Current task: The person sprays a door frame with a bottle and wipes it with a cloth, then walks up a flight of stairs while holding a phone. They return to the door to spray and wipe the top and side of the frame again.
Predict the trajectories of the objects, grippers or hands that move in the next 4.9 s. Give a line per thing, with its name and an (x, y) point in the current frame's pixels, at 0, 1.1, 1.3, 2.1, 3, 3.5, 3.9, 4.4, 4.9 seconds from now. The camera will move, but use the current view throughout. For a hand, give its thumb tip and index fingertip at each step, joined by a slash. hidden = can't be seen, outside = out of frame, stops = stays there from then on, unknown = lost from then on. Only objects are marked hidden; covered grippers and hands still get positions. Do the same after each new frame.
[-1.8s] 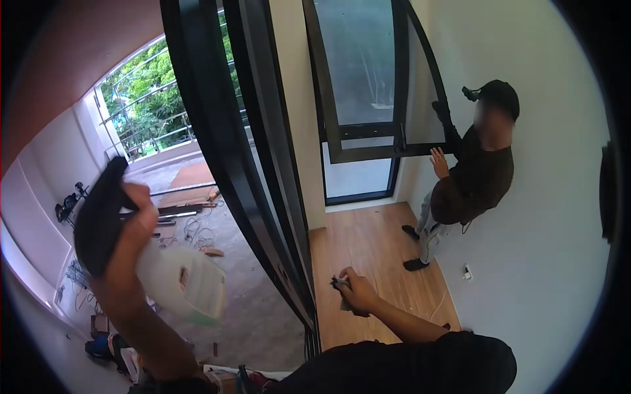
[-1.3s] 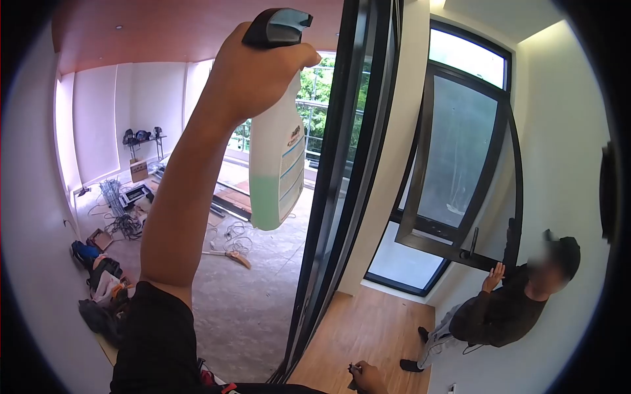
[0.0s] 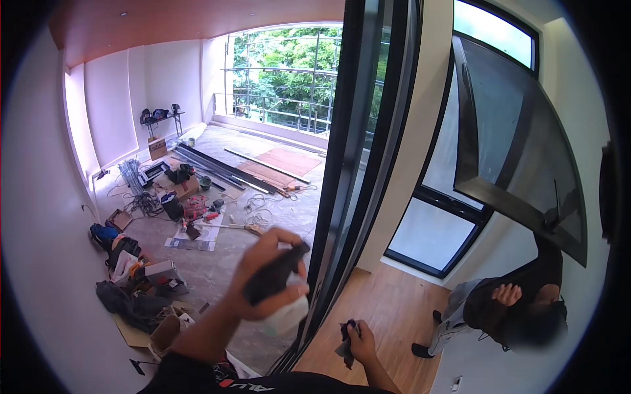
white spray bottle with black trigger: (283, 305) (384, 316) (358, 290) (327, 290) (338, 301) (345, 291) (334, 284) (327, 296) (328, 297)
navy, red and gray cloth: (346, 344) (364, 240) (380, 55) (359, 124) (378, 88) (368, 101) (336, 225) (329, 231) (347, 133)
left hand: (302, 289)/(298, 271) (353, 239)/(368, 201) (372, 29)/(358, 15) (351, 92)/(349, 92) (382, 56)/(371, 44) (371, 44)/(357, 33) (328, 196)/(323, 191) (324, 186)/(317, 188) (338, 87)/(325, 92)
right hand: (346, 328)/(348, 327) (367, 331)/(395, 271) (345, 300)/(378, 258) (313, 299)/(345, 260) (328, 307)/(345, 278) (332, 284)/(351, 262) (315, 281)/(339, 268) (307, 293)/(332, 277) (308, 296)/(333, 281)

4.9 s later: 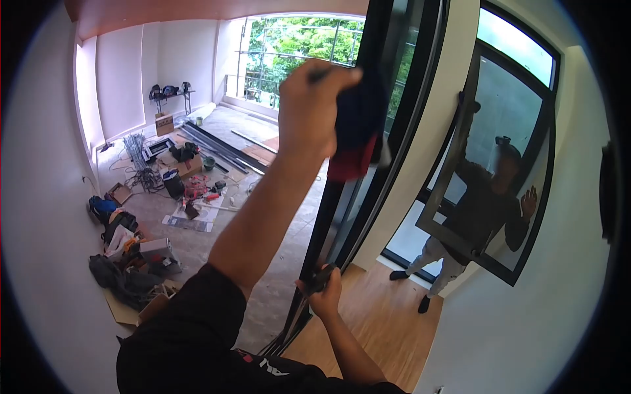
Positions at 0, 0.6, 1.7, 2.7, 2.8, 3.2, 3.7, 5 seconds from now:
navy, red and gray cloth: (358, 123) (334, 189) outside outside outside outside hidden outside
left hand: (354, 75)/(341, 78) (332, 145)/(320, 143) outside outside outside unknown
right hand: (297, 283)/(323, 271) (297, 281)/(324, 269) (298, 283)/(326, 271) (319, 274)/(335, 256) (320, 272)/(336, 254) (330, 273)/(339, 256) (313, 274)/(335, 259) (298, 285)/(328, 276)

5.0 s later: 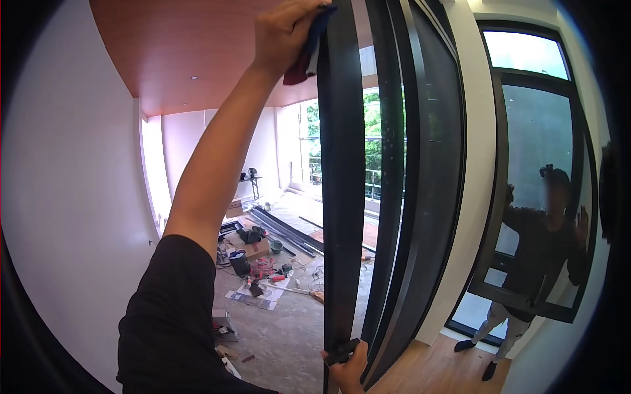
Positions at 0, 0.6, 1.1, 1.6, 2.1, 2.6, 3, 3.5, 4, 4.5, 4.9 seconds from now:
navy, red and gray cloth: (310, 47) (317, 88) (319, 55) (327, 41) (341, 190) (341, 73) (337, 248) (338, 184) (327, 165) (313, 160) (310, 154)
left hand: (319, 8)/(332, 0) (326, 43)/(335, 34) (321, 18)/(334, 10) (329, 2)/outside (331, 145)/(330, 152) (328, 25)/(327, 35) (341, 223)/(334, 216) (348, 170)/(355, 160) (346, 139)/(353, 133) (344, 130)/(358, 135) (339, 128)/(350, 130)
right hand: (320, 354)/(350, 348) (320, 354)/(349, 348) (323, 350)/(351, 345) (324, 349)/(351, 345) (323, 348)/(351, 345) (325, 350)/(355, 340) (332, 347)/(359, 338) (331, 348)/(359, 339) (329, 348)/(357, 340) stops

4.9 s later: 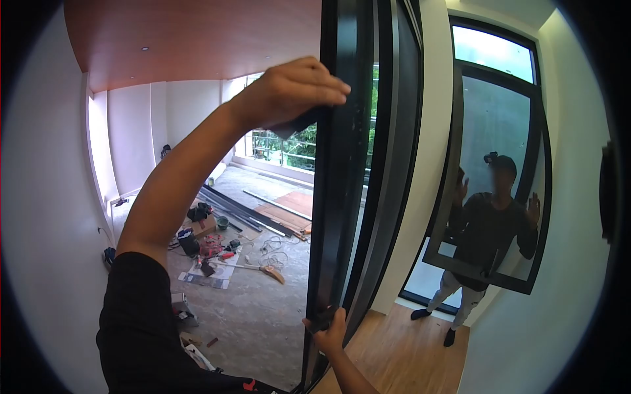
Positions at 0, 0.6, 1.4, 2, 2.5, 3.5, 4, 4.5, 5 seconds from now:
white spray bottle with black trigger: (321, 323) (320, 321) (321, 321) (323, 322) (321, 323) (313, 331) (319, 334) (288, 361) (291, 335)
navy, red and gray cloth: (298, 121) (300, 76) (306, 72) (320, 124) (331, 48) (313, 250) (304, 273) (263, 305) (252, 293)
left hand: (328, 99)/(341, 101) (327, 47)/(341, 45) (332, 42)/(342, 38) (332, 136)/(341, 128) outside (312, 237)/(309, 229) (306, 267)/(299, 258) (251, 294)/(254, 290) (223, 281)/(245, 271)
right hand: (301, 323)/(328, 311) (305, 318)/(328, 314) (304, 318)/(327, 313) (305, 319)/(328, 309) (304, 318)/(328, 308) (303, 319)/(323, 308) (307, 328)/(325, 317) (293, 350)/(307, 338) (293, 324)/(301, 320)

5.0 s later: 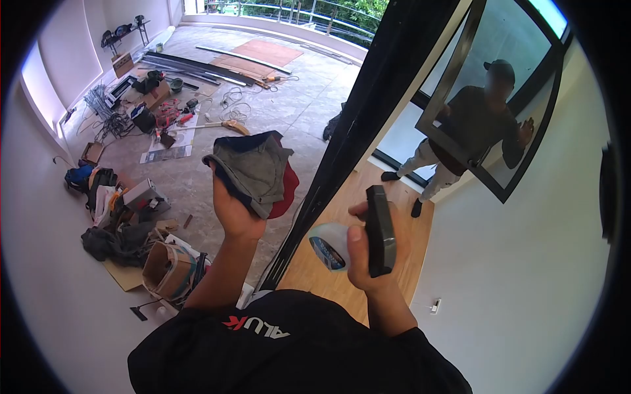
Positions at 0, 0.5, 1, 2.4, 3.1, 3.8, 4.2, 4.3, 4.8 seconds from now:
white spray bottle with black trigger: (347, 243) (340, 266) (359, 324) (405, 368) (364, 252) (350, 210) (358, 219) (362, 247) (393, 380)
navy, red and gray cloth: (255, 172) (307, 72) (300, 169) (346, 134) (354, 176) (346, 179) (353, 118) (345, 149) (400, 354)
left hand: (209, 165)/(239, 140) (289, 85)/(293, 49) (316, 141)/(299, 137) (370, 113)/(356, 106) (357, 162)/(355, 150) (347, 168)/(348, 159) (360, 101)/(356, 96) (356, 128)/(346, 125) (419, 343)/(417, 346)
right hand: (349, 226)/(358, 216) (344, 251)/(352, 238) (343, 306)/(361, 301) (407, 361)/(412, 357) (368, 241)/(374, 228) (352, 196)/(356, 178) (349, 210)/(363, 194) (354, 250)/(364, 236) (393, 370)/(406, 367)

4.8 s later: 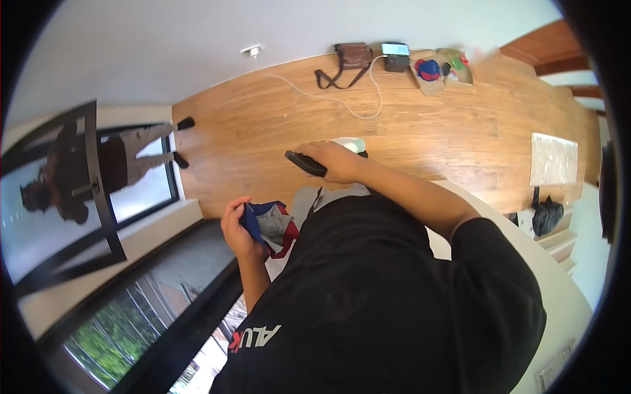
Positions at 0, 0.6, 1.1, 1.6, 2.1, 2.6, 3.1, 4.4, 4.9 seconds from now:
white spray bottle with black trigger: (330, 155) (392, 57) (382, 69) (407, 57) (449, 59) (538, 127) (568, 216) (511, 277) (501, 277)
navy, red and gray cloth: (268, 227) (354, 120) (392, 73) (412, 68) (436, 74) (531, 125) (568, 210) (514, 275) (499, 278)
smartphone: (395, 49) (395, 49) (393, 50) (408, 82) (494, 199) (493, 246) (479, 279) (447, 335) (443, 334)
left hand: (238, 207)/(247, 199) (393, 78)/(389, 57) (391, 76)/(376, 64) (412, 63)/(401, 49) (455, 70)/(451, 52) (539, 136)/(536, 124) (566, 220)/(568, 214) (508, 281)/(510, 276) (498, 280)/(502, 275)
right hand: (312, 174)/(298, 153) (386, 59)/(390, 39) (407, 53)/(405, 39) (417, 88)/(417, 89) (497, 200)/(493, 204) (504, 245)/(497, 246) (492, 280)/(488, 282) (451, 341)/(451, 334) (448, 337)/(446, 332)

